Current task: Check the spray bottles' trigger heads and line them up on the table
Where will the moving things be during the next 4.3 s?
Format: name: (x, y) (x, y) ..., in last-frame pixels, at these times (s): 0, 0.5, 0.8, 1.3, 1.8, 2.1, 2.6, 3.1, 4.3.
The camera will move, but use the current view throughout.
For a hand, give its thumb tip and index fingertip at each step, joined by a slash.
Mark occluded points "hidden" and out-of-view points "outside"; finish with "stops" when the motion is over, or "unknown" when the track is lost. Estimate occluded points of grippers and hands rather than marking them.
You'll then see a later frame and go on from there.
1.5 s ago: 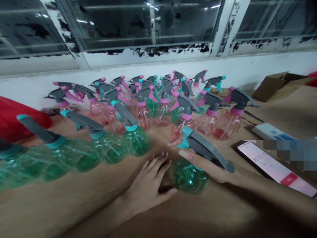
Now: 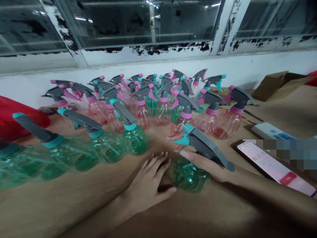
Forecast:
right hand: (182, 155)/(173, 141) (182, 154)/(174, 141) (183, 156)/(174, 140) (183, 157)/(174, 142) (183, 145)/(179, 140) (183, 145)/(178, 135) stops

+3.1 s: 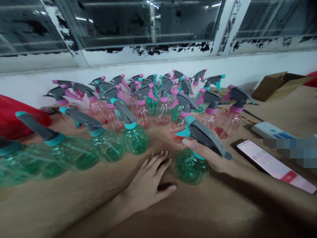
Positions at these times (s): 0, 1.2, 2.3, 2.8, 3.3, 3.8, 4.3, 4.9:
green spray bottle with grey and teal trigger: (195, 153) (195, 153) (195, 154) (195, 154) (195, 154) (195, 155) (196, 156) (177, 147)
left hand: (174, 188)/(171, 161) (175, 189)/(171, 161) (175, 189)/(171, 161) (175, 188)/(171, 161) (175, 188)/(172, 162) (175, 188)/(171, 161) (175, 188)/(171, 161) (159, 194)/(159, 171)
right hand: (183, 143)/(176, 132) (184, 144)/(175, 134) (183, 145)/(182, 138) (183, 145)/(201, 159) (183, 145)/(196, 155) (184, 148)/(175, 142) (189, 159)/(191, 151) (178, 158)/(182, 140)

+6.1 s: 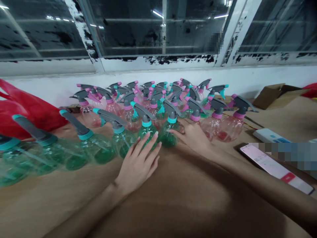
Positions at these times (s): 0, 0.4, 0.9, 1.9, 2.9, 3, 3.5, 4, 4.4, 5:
pink spray bottle with grey and pink trigger: (194, 120) (194, 120) (194, 120) (193, 123) (218, 157) (217, 156) (219, 149) (217, 149) stops
left hand: (156, 155)/(161, 146) (156, 140)/(147, 133) (153, 139)/(145, 132) (179, 179)/(184, 165) (207, 181)/(203, 153) (204, 180)/(202, 152) (179, 175)/(182, 154) (182, 176)/(183, 156) unknown
right hand: (170, 130)/(174, 121) (170, 131)/(175, 123) (171, 130)/(175, 121) (189, 125)/(197, 115) (212, 149)/(203, 137) (211, 145)/(204, 138) (205, 138)/(203, 137) (206, 134)/(208, 141) (207, 137)/(208, 140) (204, 139)/(206, 138)

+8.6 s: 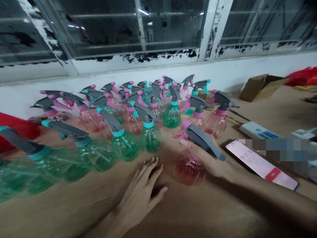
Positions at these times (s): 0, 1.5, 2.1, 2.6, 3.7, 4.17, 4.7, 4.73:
right hand: (183, 144)/(187, 148) (184, 145)/(186, 149) (182, 144)/(184, 148) (183, 145)/(187, 150) (182, 141)/(183, 141) (184, 140)/(182, 140) (183, 141)/(180, 139) (183, 141)/(180, 139)

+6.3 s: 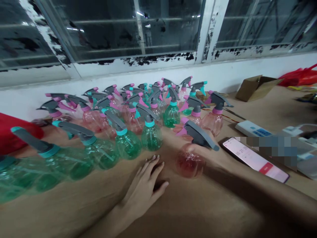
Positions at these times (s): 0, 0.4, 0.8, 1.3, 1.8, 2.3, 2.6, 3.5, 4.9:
pink spray bottle with grey and pink trigger: (194, 150) (193, 148) (192, 146) (173, 126) (173, 123) stops
pink spray bottle with grey and pink trigger: (195, 116) (195, 116) (195, 116) (195, 116) (195, 116) (197, 118) (204, 125) (172, 175) (191, 164)
left hand: (166, 182)/(164, 165) (166, 182)/(164, 165) (165, 181)/(163, 165) (165, 181)/(164, 164) (165, 181)/(165, 164) (189, 162)/(192, 149) (190, 156)/(190, 141) (173, 194)/(166, 161) (188, 186)/(179, 155)

